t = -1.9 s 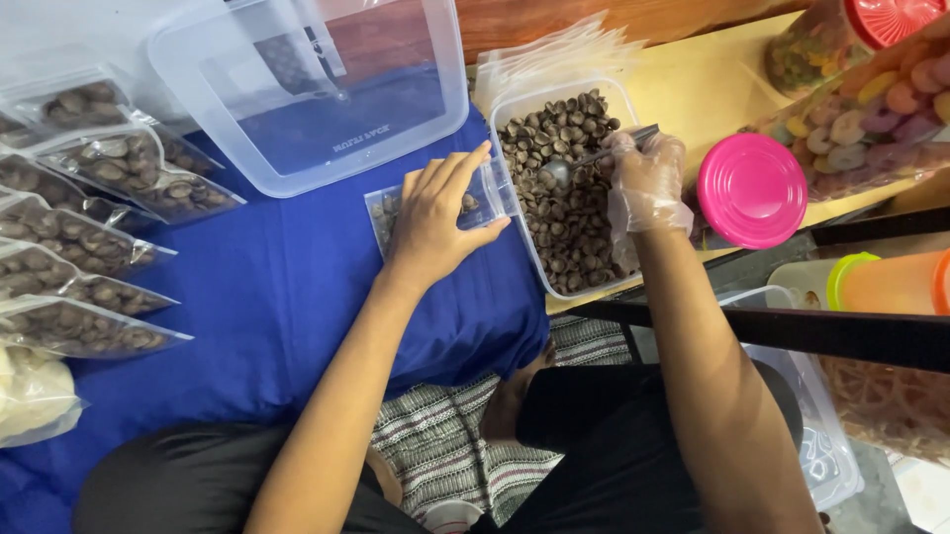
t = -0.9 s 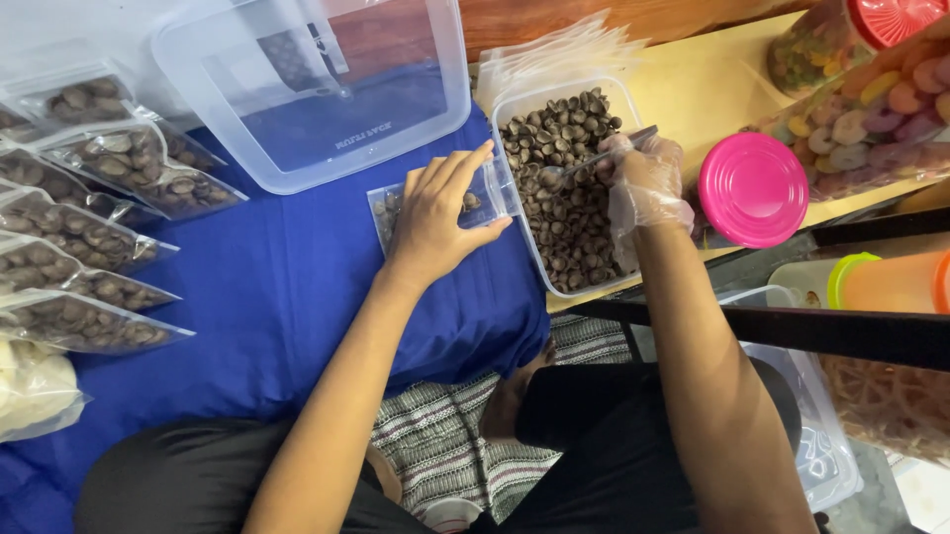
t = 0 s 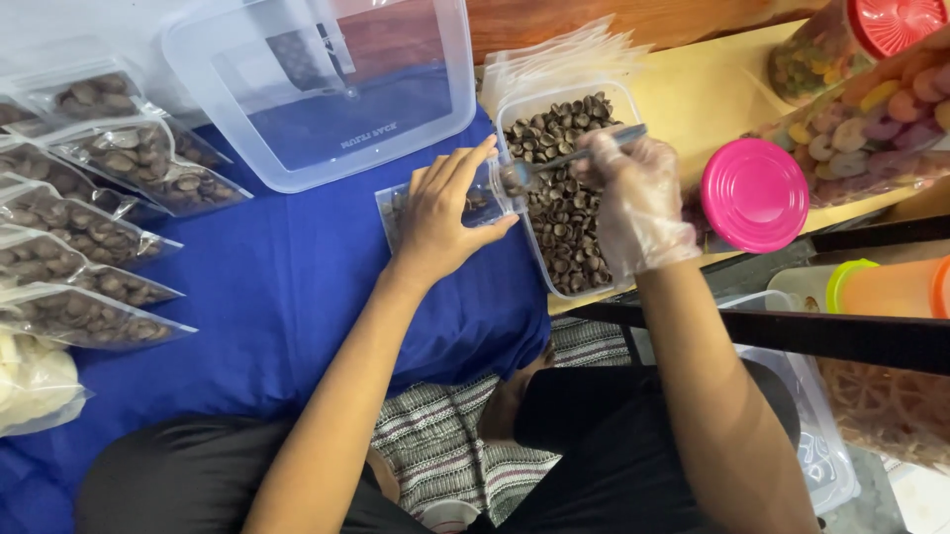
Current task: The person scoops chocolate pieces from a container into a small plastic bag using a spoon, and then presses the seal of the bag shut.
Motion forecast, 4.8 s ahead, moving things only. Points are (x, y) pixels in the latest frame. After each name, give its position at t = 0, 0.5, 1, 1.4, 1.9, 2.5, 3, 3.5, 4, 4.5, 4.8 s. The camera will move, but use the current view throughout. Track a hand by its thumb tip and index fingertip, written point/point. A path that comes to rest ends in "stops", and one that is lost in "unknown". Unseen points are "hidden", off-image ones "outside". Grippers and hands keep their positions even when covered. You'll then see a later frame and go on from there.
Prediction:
metal spoon: (573, 156) (564, 164) (604, 143) (590, 153) (583, 156) (587, 160) (607, 156) (563, 163) (557, 172) (562, 165) (566, 164)
right hand: (594, 133)/(580, 140) (578, 138)/(568, 146) (630, 125)/(618, 126) (607, 133)/(594, 135) (595, 137)/(584, 141) (606, 144)/(594, 149) (631, 142)/(618, 144) (577, 145)/(564, 149) (573, 155)/(565, 164) (575, 151)/(560, 153) (578, 151)/(564, 150)

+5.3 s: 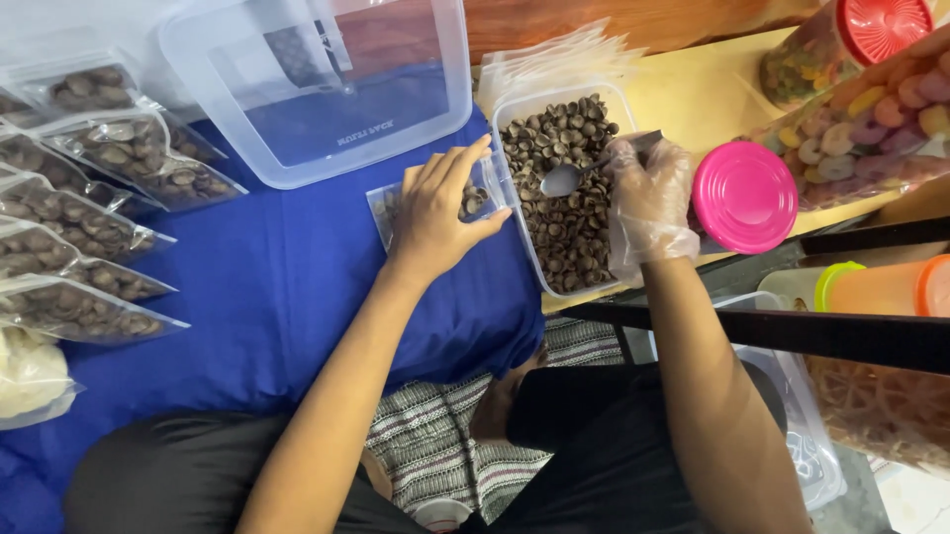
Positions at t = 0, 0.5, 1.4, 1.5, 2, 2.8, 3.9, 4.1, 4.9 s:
metal spoon: (600, 165) (580, 168) (612, 153) (610, 152) (579, 154) (594, 152) (577, 170) (584, 168) (598, 155)
right hand: (622, 149)/(615, 157) (595, 155)/(585, 159) (638, 139)/(628, 142) (640, 131)/(626, 137) (597, 135)/(588, 136) (617, 122)/(608, 129) (599, 157)/(590, 158) (605, 157)/(596, 158) (628, 138)/(614, 143)

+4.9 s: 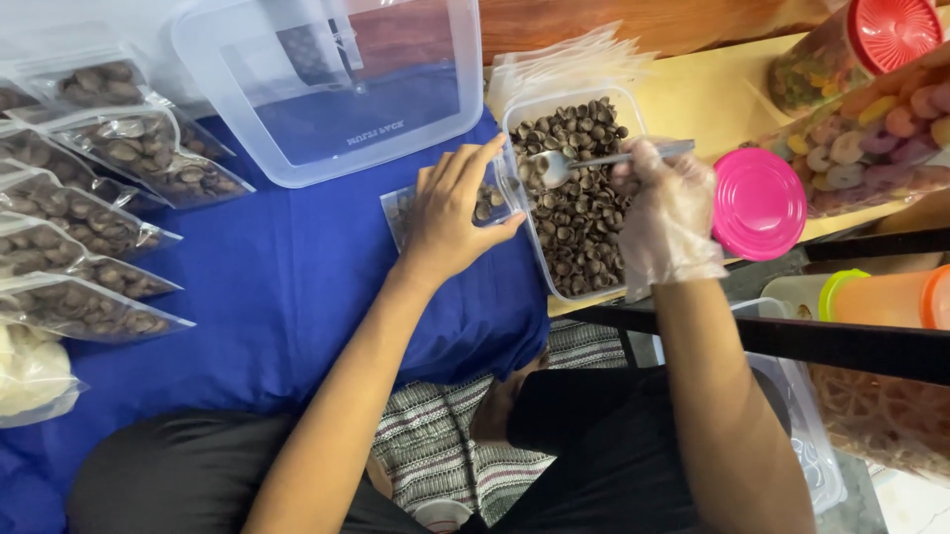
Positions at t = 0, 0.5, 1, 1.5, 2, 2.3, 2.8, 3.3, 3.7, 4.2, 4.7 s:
metal spoon: (610, 160) (601, 160) (586, 164) (613, 170) (589, 172) (584, 172) (599, 157) (591, 166) (601, 161) (586, 159) (616, 154)
right hand: (641, 144)/(626, 149) (625, 146)/(611, 145) (604, 150)/(592, 148) (631, 156)/(624, 161) (602, 154)/(593, 157) (598, 153)/(591, 156) (621, 144)/(612, 142) (608, 156)/(598, 155) (617, 152)/(609, 151) (607, 149)/(597, 149) (642, 142)/(635, 140)

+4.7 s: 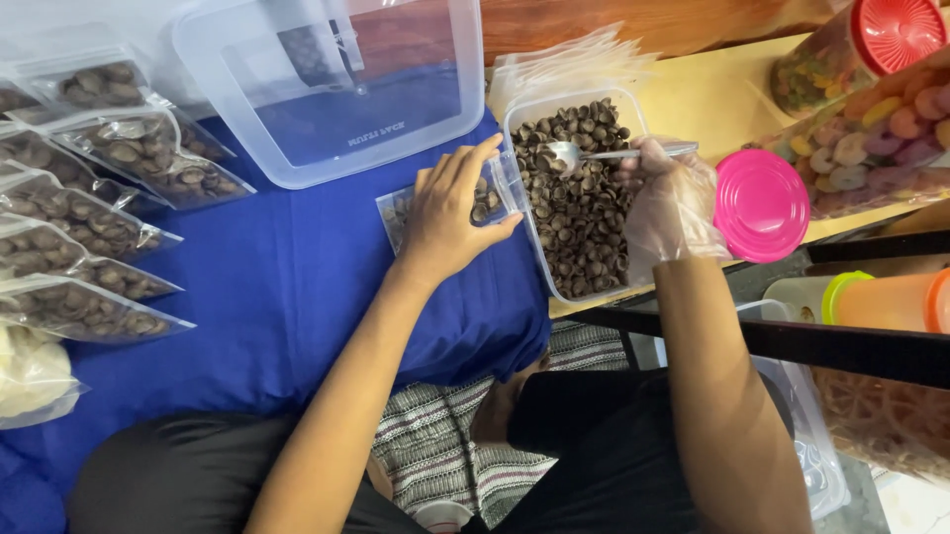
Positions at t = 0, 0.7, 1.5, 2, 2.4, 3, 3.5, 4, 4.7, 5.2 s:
metal spoon: (617, 154) (586, 170) (585, 168) (609, 161) (599, 168) (595, 171) (621, 158) (600, 168) (586, 176) (592, 171)
right hand: (644, 142)/(637, 140) (604, 153)/(592, 152) (604, 152)/(596, 151) (630, 146)/(623, 144) (624, 160)/(611, 160) (615, 157)/(605, 158) (645, 141)/(637, 142) (622, 151)/(610, 148) (602, 162)/(591, 166) (609, 152)/(595, 161)

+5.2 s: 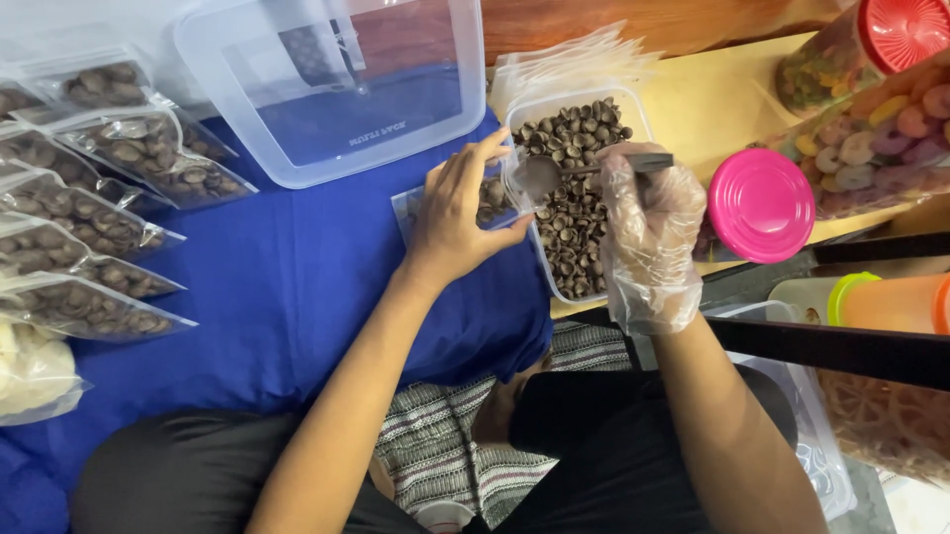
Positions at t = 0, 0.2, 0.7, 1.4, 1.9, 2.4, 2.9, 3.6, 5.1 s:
metal spoon: (592, 169) (591, 170) (614, 152) (582, 166) (599, 169) (592, 170) (594, 172) (607, 160) (599, 171)
right hand: (610, 150)/(595, 159) (606, 151)/(594, 161) (633, 139)/(623, 136) (592, 149)/(585, 148) (620, 157)/(612, 156) (601, 154)/(595, 153) (612, 155)/(607, 155) (628, 139)/(621, 137) (610, 161)/(601, 161)

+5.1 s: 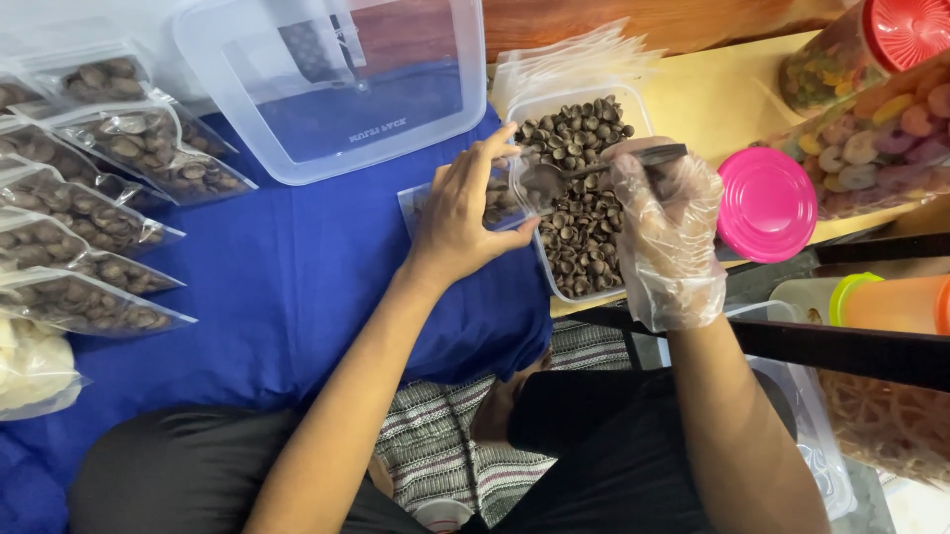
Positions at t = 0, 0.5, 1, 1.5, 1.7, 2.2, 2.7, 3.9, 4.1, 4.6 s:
metal spoon: (601, 169) (610, 165) (627, 156) (600, 168) (624, 151) (588, 186) (581, 204) hidden hidden (571, 248)
small clear zip bag: (468, 203) (469, 202) (472, 204) (475, 204) (472, 203) (474, 205) (473, 205) (439, 199) (390, 236) (356, 235)
left hand: (536, 222)/(515, 125) (537, 223)/(517, 127) (537, 224)/(517, 129) (540, 223)/(520, 129) (538, 222)/(521, 129) (538, 226)/(533, 142) (535, 228)/(532, 144) (418, 213)/(415, 216) (367, 205)/(367, 211) (321, 208)/(317, 214)
right hand: (612, 159)/(603, 159) (627, 150)/(612, 155) (649, 139)/(636, 144) (619, 151)/(600, 159) (648, 130)/(633, 136) (597, 191)/(592, 179) (584, 214)/(605, 218) (465, 184)/(475, 171) (418, 200)/(414, 188) (401, 202)/(403, 211)

